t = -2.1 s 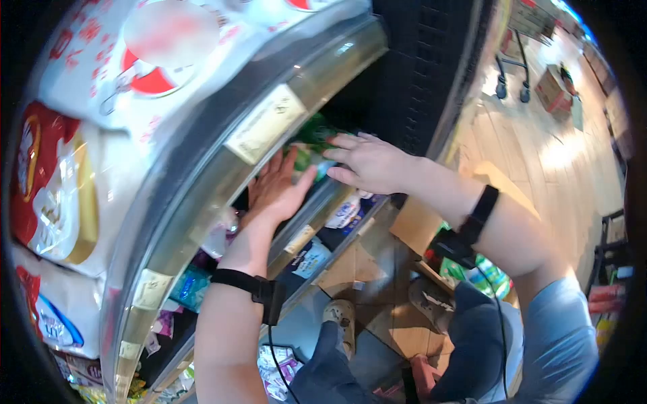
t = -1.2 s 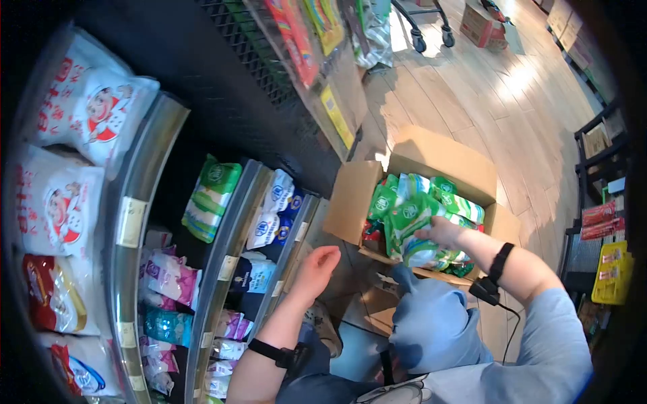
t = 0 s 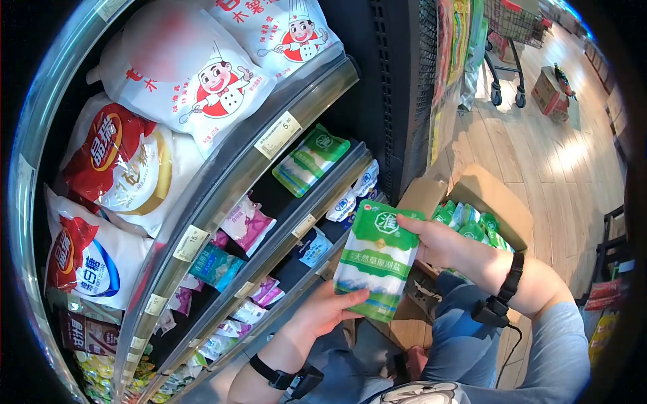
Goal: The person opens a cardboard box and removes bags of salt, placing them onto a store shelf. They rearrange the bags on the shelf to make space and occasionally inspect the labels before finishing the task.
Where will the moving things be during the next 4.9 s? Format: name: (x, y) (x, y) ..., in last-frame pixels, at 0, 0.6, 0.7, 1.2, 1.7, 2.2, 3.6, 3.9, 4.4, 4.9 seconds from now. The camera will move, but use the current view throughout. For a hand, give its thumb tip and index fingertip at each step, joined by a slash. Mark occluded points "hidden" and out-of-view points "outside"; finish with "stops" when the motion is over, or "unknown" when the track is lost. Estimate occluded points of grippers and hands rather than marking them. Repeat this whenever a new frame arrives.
green and white salt bag: (378, 260) (320, 191) (311, 172) (310, 162) (313, 158) stops
green and white salt bag: hidden hidden hidden hidden hidden (475, 240) (443, 218) (358, 235) (334, 239) (364, 256)
left hand: (364, 289)/(368, 277) (299, 215)/(285, 201) (288, 192)/(267, 184) (283, 170)/(264, 159) (294, 176)/(280, 161) (313, 177)/(295, 156) (408, 224)/(415, 238) (354, 237)/(357, 228) (350, 259)/(331, 231) (352, 248)/(357, 245)
right hand: (399, 218)/(383, 221) (347, 162)/(341, 160) (336, 149)/(334, 148) (336, 149)/(334, 136) (330, 156)/(329, 144) (472, 196)/(467, 193) (442, 204)/(439, 206) (364, 228)/(375, 216) (352, 245)/(355, 231) (367, 226)/(366, 233)

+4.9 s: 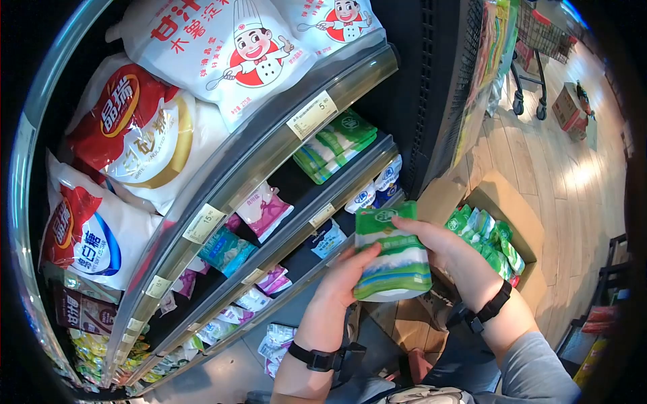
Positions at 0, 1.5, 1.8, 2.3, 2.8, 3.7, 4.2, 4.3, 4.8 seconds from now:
green and white salt bag: (390, 252) (334, 149) (339, 146) (333, 149) (330, 149) (331, 144) (333, 140) (332, 140) (328, 154)
left hand: (376, 242)/(379, 241) (302, 168)/(292, 157) (315, 160)/(297, 149) (304, 147)/(295, 147) (298, 156)/(290, 158) (298, 124)/(298, 123) (303, 123)/(299, 118) (300, 120)/(297, 115) (295, 144)/(279, 141)
right hand: (394, 221)/(389, 229) (359, 130)/(359, 129) (363, 126)/(374, 117) (354, 151)/(353, 124) (352, 146)/(354, 126) (351, 145)/(345, 121) (349, 138)/(342, 111) (354, 141)/(342, 116) (358, 141)/(345, 116)

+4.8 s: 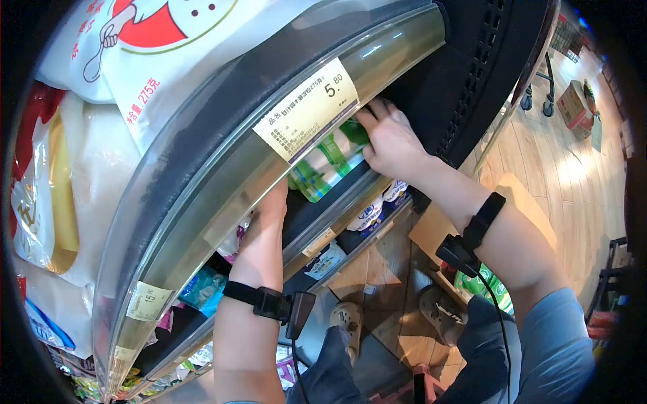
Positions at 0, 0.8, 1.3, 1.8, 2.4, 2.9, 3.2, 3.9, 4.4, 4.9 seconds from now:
green and white salt bag: (326, 160) (339, 154) (339, 153) (333, 144) stops
green and white salt bag: hidden hidden hidden hidden hidden (527, 261) (528, 266) (507, 272) (439, 333) (390, 328)
left hand: (279, 147)/(259, 142) (309, 158)/(292, 141) (296, 164)/(279, 147) (294, 158)/(273, 143) (330, 175)/(328, 143) (329, 168)/(325, 139) (394, 205)/(393, 181) (437, 329)/(449, 256) (420, 349)/(428, 337) (389, 336)/(385, 320)
right hand: (369, 144)/(351, 108) (384, 142)/(364, 111) (388, 145)/(380, 115) (470, 185)/(458, 171) (509, 228)/(502, 225) (508, 266)/(510, 246) (503, 270)/(509, 250) (527, 290)/(528, 286) (459, 266)/(434, 273) (399, 335)/(398, 346)

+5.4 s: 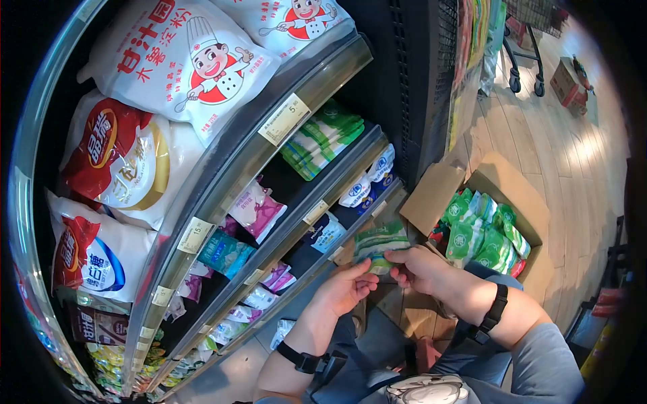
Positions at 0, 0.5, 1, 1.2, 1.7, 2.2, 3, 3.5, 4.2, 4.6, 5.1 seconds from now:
green and white salt bag: (382, 247) (368, 262) (373, 269) (370, 264) (371, 269) (375, 277) (346, 240) (298, 155) (310, 149) (311, 149) (320, 133)
left hand: (362, 258)/(371, 267) (356, 254)/(367, 258) (358, 254)/(370, 280) (357, 260)/(367, 265) (354, 255)/(365, 260) (355, 254)/(361, 262) (334, 266)/(339, 246) (283, 143)/(268, 138) (276, 131)/(271, 126) (273, 131)/(273, 128) (263, 137)/(265, 133)
right hand: (387, 253)/(386, 259) (385, 262)/(381, 275) (383, 259)/(379, 272) (384, 255)/(376, 273) (378, 273)/(370, 280) (374, 267)/(366, 266) (353, 216)/(344, 223) (295, 160)/(298, 152) (303, 150)/(312, 158) (307, 143)/(326, 145) (307, 134)/(320, 126)

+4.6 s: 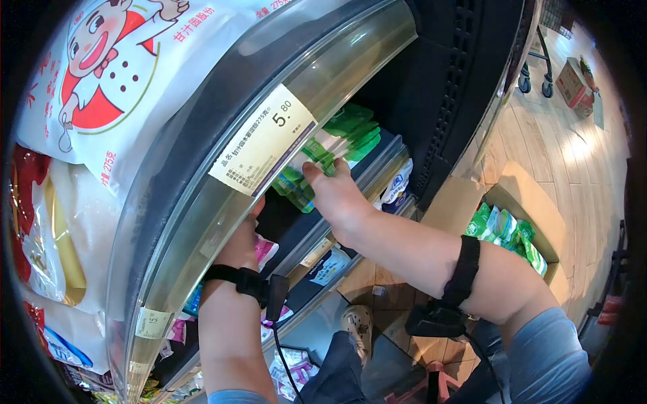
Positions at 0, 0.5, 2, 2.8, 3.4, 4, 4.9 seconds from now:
green and white salt bag: (308, 170) (320, 145) (319, 136) stops
green and white salt bag: hidden hidden (539, 256) (479, 289) (380, 314) (425, 303) (425, 325)
left hand: (255, 145)/(256, 139) (244, 151)/(247, 145) (444, 298)/(440, 290) (497, 334)/(446, 278) (388, 347)/(405, 314) (416, 325)/(425, 315) (407, 325)/(407, 307)
right hand: (304, 164)/(328, 163) (303, 149)/(319, 136) (534, 267)/(543, 249) (516, 323)/(482, 297) (404, 311)/(395, 308) (439, 305)/(438, 290) (430, 301)/(422, 291)

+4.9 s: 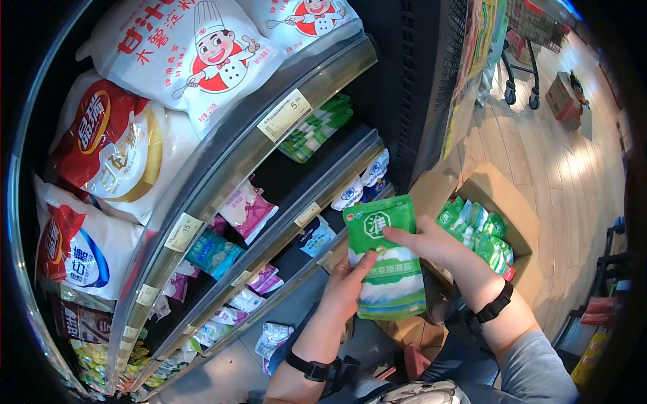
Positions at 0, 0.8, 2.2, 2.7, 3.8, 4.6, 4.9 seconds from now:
green and white salt bag: (385, 259) (341, 234) (317, 129) (309, 139) (319, 130) (332, 127) (322, 128)
left hand: (370, 254)/(373, 247) (325, 230)/(328, 228) (282, 135)/(271, 131) (291, 136)/(280, 125) (245, 129)/(248, 125) (312, 119)/(299, 122) (298, 118)/(307, 113)
right hand: (385, 233)/(382, 233) (388, 223)/(352, 240) (335, 109)/(352, 97) (304, 124)/(300, 106) (320, 126)/(332, 129) (338, 102)/(334, 109) (331, 101)/(326, 104)

